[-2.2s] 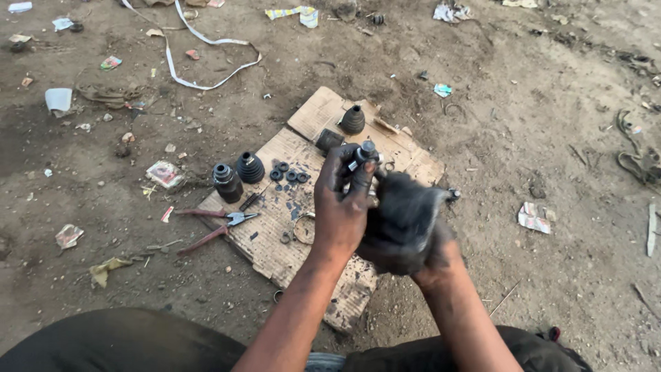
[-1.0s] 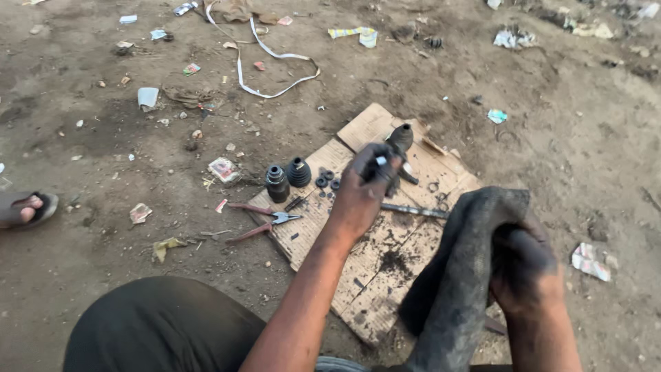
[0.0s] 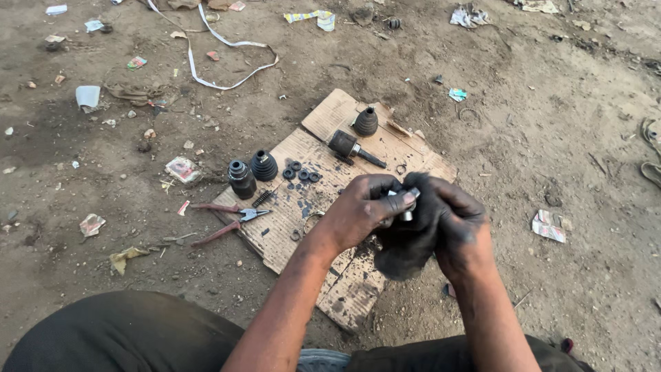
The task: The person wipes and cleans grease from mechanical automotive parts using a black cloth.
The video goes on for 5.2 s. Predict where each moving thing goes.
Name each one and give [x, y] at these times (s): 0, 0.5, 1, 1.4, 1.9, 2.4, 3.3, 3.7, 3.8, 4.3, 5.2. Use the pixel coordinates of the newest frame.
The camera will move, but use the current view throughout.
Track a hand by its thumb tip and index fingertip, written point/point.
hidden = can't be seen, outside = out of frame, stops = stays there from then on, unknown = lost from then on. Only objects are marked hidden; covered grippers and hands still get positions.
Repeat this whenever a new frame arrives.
black cloth: [413, 236] [394, 233] [388, 242] [412, 213] [415, 215] [391, 215] [408, 226] [415, 245] [431, 222] [420, 235] [546, 231]
metal tripod spider joint: [404, 205] [407, 190] [405, 187] [409, 194] [403, 188] [383, 175] [407, 190] [417, 196] [418, 195] [416, 197] [325, 276]
left hand: [411, 199]/[401, 210] [411, 202]/[396, 193] [405, 184]/[401, 202] [406, 188]/[412, 205] [401, 183]/[400, 201] [385, 170]/[385, 185] [409, 192]/[397, 191] [416, 203]/[409, 202] [418, 202]/[410, 203] [405, 193]/[396, 185] [322, 274]/[318, 271]
right hand: [430, 200]/[424, 181] [429, 198]/[424, 189] [423, 205]/[422, 196] [446, 203]/[448, 195] [432, 208]/[434, 200] [426, 207]/[428, 200] [442, 203]/[445, 197] [473, 189]/[477, 186] [473, 191]/[478, 187] [478, 188]/[477, 184] [616, 192]/[618, 200]

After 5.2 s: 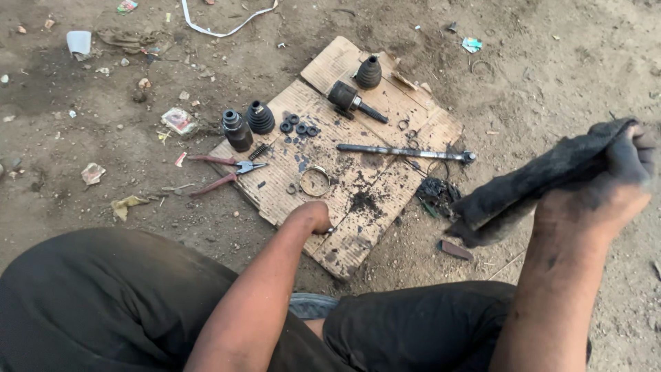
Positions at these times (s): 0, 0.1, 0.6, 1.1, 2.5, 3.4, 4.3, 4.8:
black cloth: [542, 178] [531, 183] [504, 171] [434, 184] [423, 186] [391, 163] [410, 145] [466, 142]
metal tripod spider joint: [326, 229] [324, 231] [304, 229] stops
left hand: [324, 228]/[319, 225] [319, 231]/[319, 227] [360, 181]/[350, 167] [404, 157]/[402, 158] [438, 161]/[414, 94] [371, 149]/[377, 149] [359, 124]/[389, 116] [401, 138]/[416, 113]
right hand: [617, 135]/[618, 142] [615, 132]/[614, 144] [543, 121]/[549, 120] [541, 119]/[542, 116] [423, 138]/[422, 138] [388, 148]/[387, 149] [402, 136]/[399, 142] [431, 138]/[428, 142]

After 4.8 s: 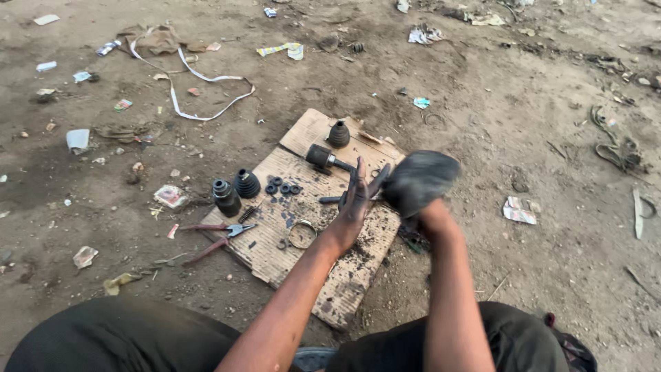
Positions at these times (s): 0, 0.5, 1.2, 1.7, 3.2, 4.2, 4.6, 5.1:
black cloth: [418, 181] [389, 216] [348, 198] [396, 216] [374, 204] [392, 210] [404, 190] [365, 188]
left hand: [356, 183]/[370, 161] [401, 234]/[397, 191] [323, 165]/[353, 158] [308, 164]/[383, 163] [359, 172]/[362, 143] [362, 192]/[375, 150] [325, 159]/[367, 162] [336, 165]/[401, 179]
right hand: [389, 181]/[387, 184] [381, 195]/[382, 190] [352, 193]/[348, 180] [405, 162]/[393, 164] [379, 181]/[370, 182] [382, 187]/[379, 181] [438, 172]/[399, 162] [387, 177]/[370, 175]

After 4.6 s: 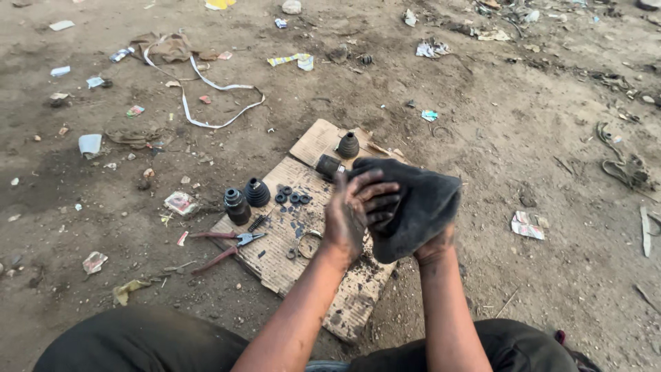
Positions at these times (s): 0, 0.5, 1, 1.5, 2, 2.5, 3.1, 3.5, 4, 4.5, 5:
black cloth: [415, 205] [377, 202] [417, 202] [424, 212] [419, 209] [387, 249] [348, 230] [397, 213] [374, 203] [366, 221] [469, 199]
left hand: [340, 174]/[379, 176] [351, 180]/[413, 194] [383, 183]/[395, 215] [366, 211]/[404, 176] [407, 236]/[428, 185] [386, 193]/[361, 145] [385, 196]/[349, 171] [344, 183]/[347, 164] [425, 237]/[410, 187] [288, 176]/[312, 159] [363, 187]/[402, 174]
right hand: [449, 187]/[410, 177] [398, 191]/[381, 189] [392, 193]/[389, 193] [416, 196]/[411, 182] [439, 191]/[410, 183] [374, 217]/[365, 200] [384, 191]/[380, 196] [384, 202]/[383, 196] [413, 193]/[395, 195] [358, 207]/[358, 201] [484, 175]/[470, 160]

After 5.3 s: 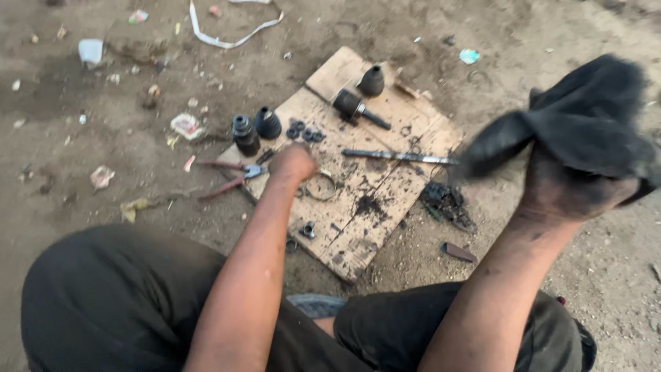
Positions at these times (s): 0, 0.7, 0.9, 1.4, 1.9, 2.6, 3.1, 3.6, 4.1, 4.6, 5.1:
black cloth: [578, 124] [535, 157] [438, 187] [423, 189] [437, 186] [441, 187] [436, 179] [459, 180] [439, 189] [446, 189] [436, 177]
metal tripod spider joint: [308, 229] [328, 221] [374, 184] [409, 173] [418, 157] [425, 167] [439, 141] [488, 133] [443, 140] [445, 150] [420, 119]
left hand: [314, 160]/[308, 153] [331, 224]/[334, 216] [367, 184]/[373, 179] [407, 167]/[407, 167] [424, 173]/[419, 165] [411, 171]/[417, 180] [422, 165]/[409, 137] [407, 133]/[409, 128] [433, 166]/[440, 144] [439, 174]/[449, 144] [412, 125]/[419, 127]
right hand: [655, 141]/[608, 116] [554, 132]/[532, 134] [444, 159]/[441, 155] [408, 175]/[406, 163] [420, 168]/[424, 161] [427, 179]/[422, 170] [434, 154]/[430, 145] [487, 132]/[476, 134] [437, 153]/[430, 149] [426, 177]/[421, 158] [426, 162]/[423, 148]

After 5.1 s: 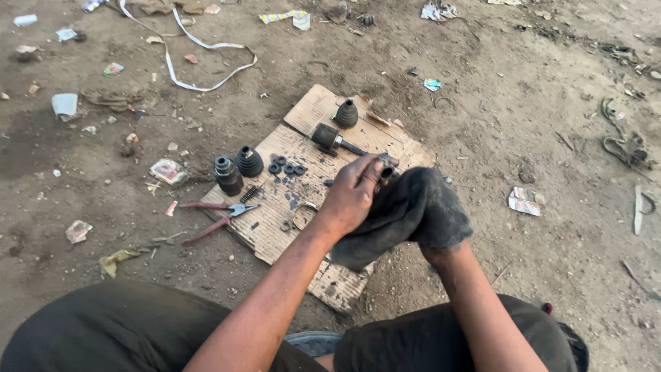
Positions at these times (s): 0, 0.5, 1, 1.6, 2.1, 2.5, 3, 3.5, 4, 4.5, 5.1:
black cloth: [411, 212] [422, 213] [430, 215] [404, 251] [388, 243] [399, 231] [371, 228] [379, 205] [346, 222] [370, 235] [388, 247]
metal tripod spider joint: [385, 169] [399, 181] [399, 183] [381, 178] [323, 143] [358, 153] [346, 140] [357, 146] [351, 149] [372, 161] [394, 170]
left hand: [382, 164]/[390, 164] [403, 187]/[397, 183] [401, 186]/[396, 189] [367, 167]/[387, 182] [306, 130]/[330, 139] [349, 139]/[358, 155] [338, 129]/[344, 146] [342, 128]/[359, 148] [332, 128]/[355, 144] [362, 143]/[378, 162] [383, 155]/[397, 168]
right hand: [400, 198]/[395, 184] [406, 199]/[408, 187] [406, 206]/[412, 197] [394, 226]/[394, 199] [428, 224]/[413, 203] [439, 201]/[393, 186] [397, 201]/[381, 187] [426, 195]/[422, 177] [402, 207]/[396, 190] [413, 199]/[410, 196] [406, 194]/[406, 193]

